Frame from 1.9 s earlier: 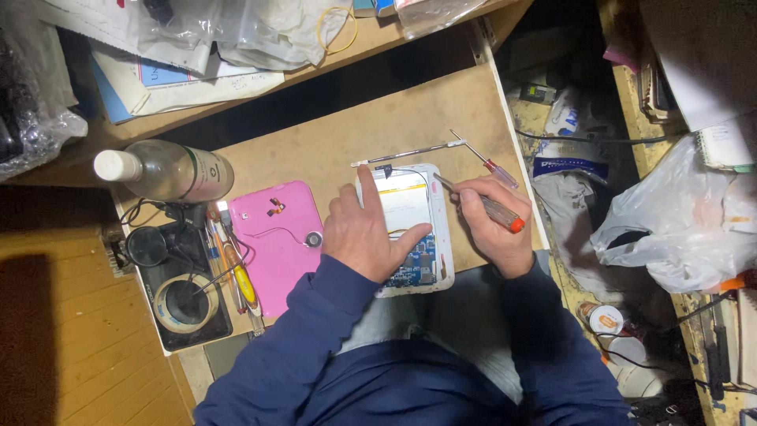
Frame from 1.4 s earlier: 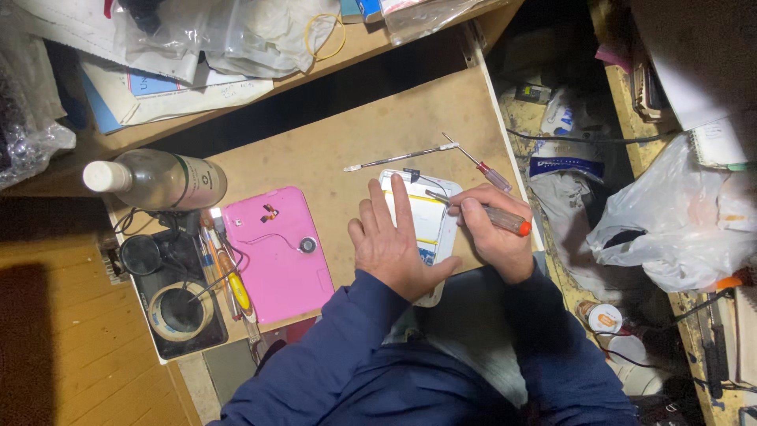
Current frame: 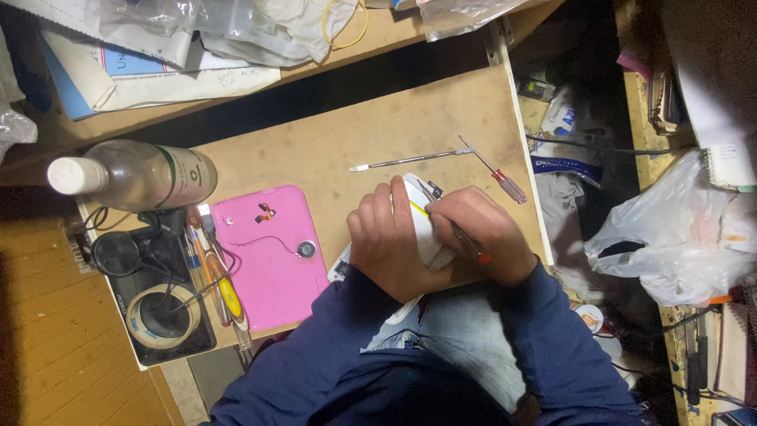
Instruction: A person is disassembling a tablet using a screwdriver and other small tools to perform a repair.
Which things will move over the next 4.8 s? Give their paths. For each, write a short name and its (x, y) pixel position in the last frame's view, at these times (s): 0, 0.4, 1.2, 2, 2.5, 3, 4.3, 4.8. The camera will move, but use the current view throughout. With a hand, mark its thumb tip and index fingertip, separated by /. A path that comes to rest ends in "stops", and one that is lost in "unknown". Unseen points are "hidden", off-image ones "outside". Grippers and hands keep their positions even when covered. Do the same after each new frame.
screwdriver with orange cap: (459, 234) (455, 243) (445, 254) (498, 230) (513, 263) (498, 287) (476, 279) (504, 251)
left hand: (460, 262)/(398, 176) (446, 247)/(401, 172) (443, 247)/(409, 174) (460, 262)/(410, 176) (459, 264)/(411, 176) (459, 261)/(414, 169) (460, 262)/(422, 176) (460, 261)/(425, 180)
right hand: (433, 216)/(427, 214) (427, 227)/(425, 217) (426, 230)/(433, 226) (476, 212)/(456, 214) (483, 245)/(468, 243) (463, 265)/(462, 258) (450, 270)/(457, 259) (476, 231)/(467, 243)

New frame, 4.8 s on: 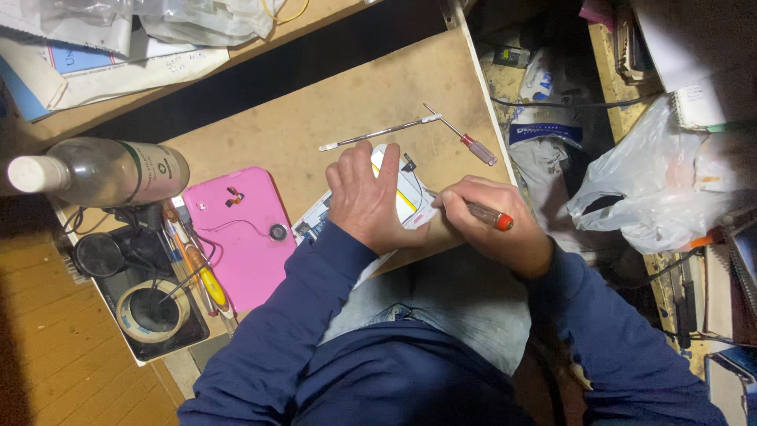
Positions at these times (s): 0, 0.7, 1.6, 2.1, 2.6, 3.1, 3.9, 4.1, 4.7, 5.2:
screwdriver with orange cap: (473, 209) (452, 247) (456, 222) (452, 219) (447, 222) (452, 208) (463, 185) (464, 190) (518, 215) (474, 225)
left hand: (436, 227)/(394, 151) (428, 233)/(405, 170) (431, 230)/(386, 138) (428, 225)/(387, 140) (432, 229)/(390, 140) (429, 234)/(396, 143) (427, 233)/(377, 151) stops
right hand: (444, 192)/(438, 206) (426, 233)/(430, 237) (428, 205)/(418, 204) (426, 206)/(416, 204) (423, 206)/(417, 208) (423, 191)/(416, 198) (430, 171)/(426, 188) (432, 178)/(426, 194) (497, 197)/(476, 215) (441, 214)/(434, 212)

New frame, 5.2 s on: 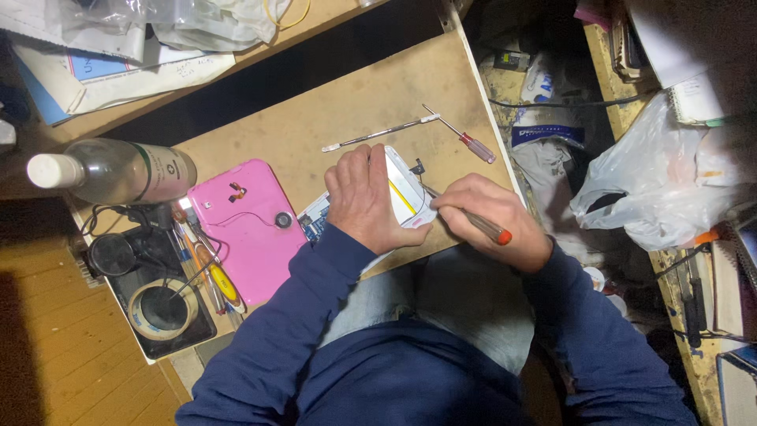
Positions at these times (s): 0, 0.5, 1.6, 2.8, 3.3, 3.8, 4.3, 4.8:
opened white tablet: (369, 209) (367, 208) (357, 221) (356, 220) (357, 218) (347, 224) (355, 219) (372, 211)
screwdriver with orange cap: (472, 218) (431, 196) (398, 293) (391, 247) (389, 235) (384, 223) (389, 245) (527, 236)
left hand: (431, 231)/(381, 149) (428, 227)/(380, 144) (353, 272)/(362, 262) (318, 228)/(314, 212) (325, 229)/(317, 212) (324, 246)/(320, 231) (324, 227)/(316, 217) (423, 244)/(355, 167)
right hand: (440, 208)/(432, 207) (424, 198)/(429, 190) (375, 271)/(373, 265) (366, 229)/(364, 225) (373, 215)/(368, 210) (367, 210)/(364, 208) (375, 227)/(365, 208) (520, 209)/(483, 213)

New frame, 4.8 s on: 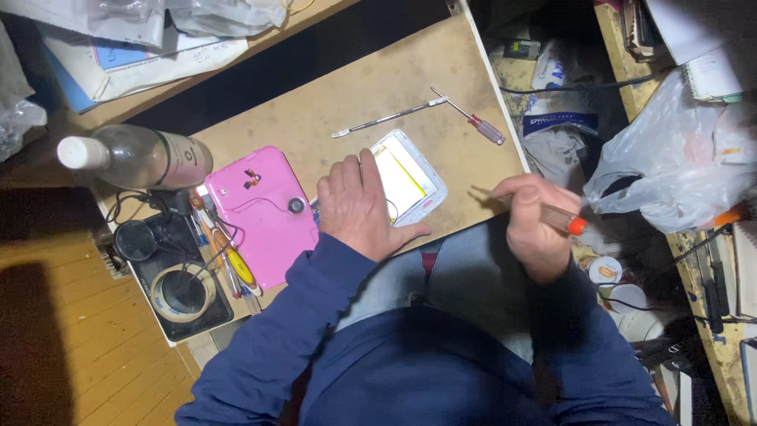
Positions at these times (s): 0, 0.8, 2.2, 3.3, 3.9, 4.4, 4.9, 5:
screwdriver with orange cap: (535, 211) (485, 196) (487, 193) (481, 194) (481, 192) (482, 192) (491, 203) (491, 206)
left hand: (433, 226)/(364, 152) (428, 200)/(383, 136) (418, 212)/(375, 147) (416, 215)/(400, 153) (422, 212)/(408, 149) (422, 217)/(386, 136) (434, 225)/(379, 141) (435, 225)/(381, 138)
right hand: (528, 183)/(490, 192) (459, 181)/(449, 179) (463, 179)/(454, 179) (455, 180)/(447, 179) (456, 178)/(447, 177) (456, 177)/(449, 177) (468, 186)/(460, 188) (470, 189)/(459, 191)

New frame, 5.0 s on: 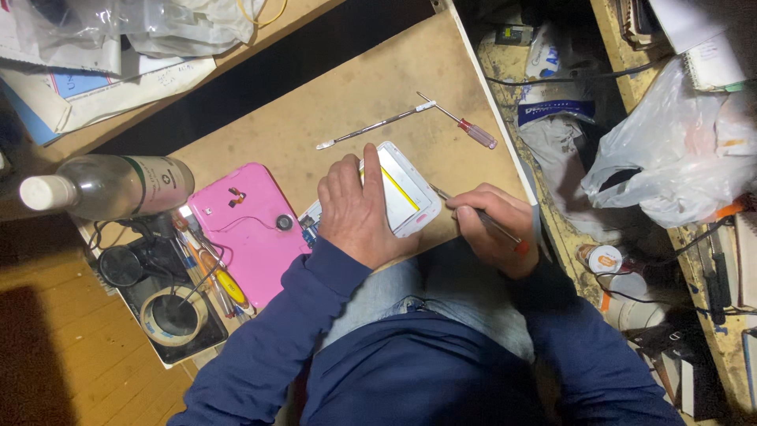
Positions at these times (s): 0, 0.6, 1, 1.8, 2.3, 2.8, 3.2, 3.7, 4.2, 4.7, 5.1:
screwdriver with orange cap: (484, 220) (478, 225) (475, 230) (469, 227) (489, 219) (492, 239) (485, 241) (487, 238) stops
left hand: (428, 236)/(368, 148) (425, 235)/(367, 150) (429, 233)/(372, 149) (428, 234)/(388, 146) (420, 232)/(380, 147) (425, 226)/(378, 144) (422, 224)/(376, 141) (422, 224)/(378, 141) (418, 225)/(380, 142) stops
right hand: (461, 203)/(449, 205) (453, 207)/(443, 209) (450, 211)/(439, 212) (443, 211)/(433, 215) (463, 200)/(447, 200) (466, 221)/(454, 224) (451, 225)/(449, 222) (453, 218)/(447, 221) (447, 219)/(446, 220) (453, 215)/(450, 218) (450, 213)/(447, 221)

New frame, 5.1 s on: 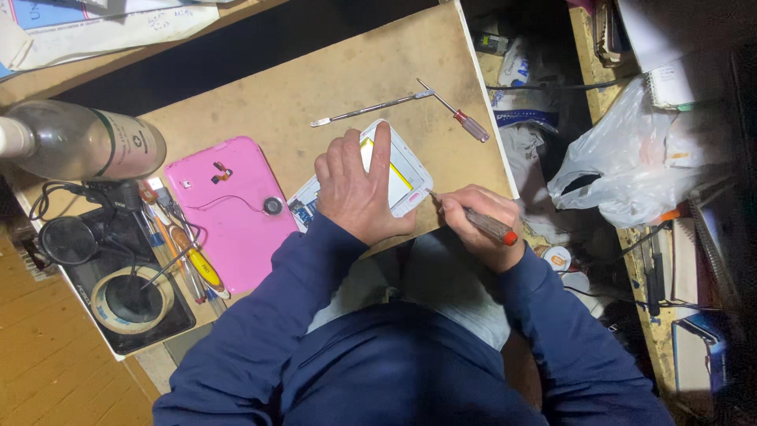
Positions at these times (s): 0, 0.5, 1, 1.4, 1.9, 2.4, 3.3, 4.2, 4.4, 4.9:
left hand: (407, 206)/(383, 124) (404, 210)/(385, 121) (420, 215)/(398, 141) (425, 215)/(395, 151) (424, 206)/(395, 155) (428, 204)/(396, 155) (426, 205)/(394, 158) stops

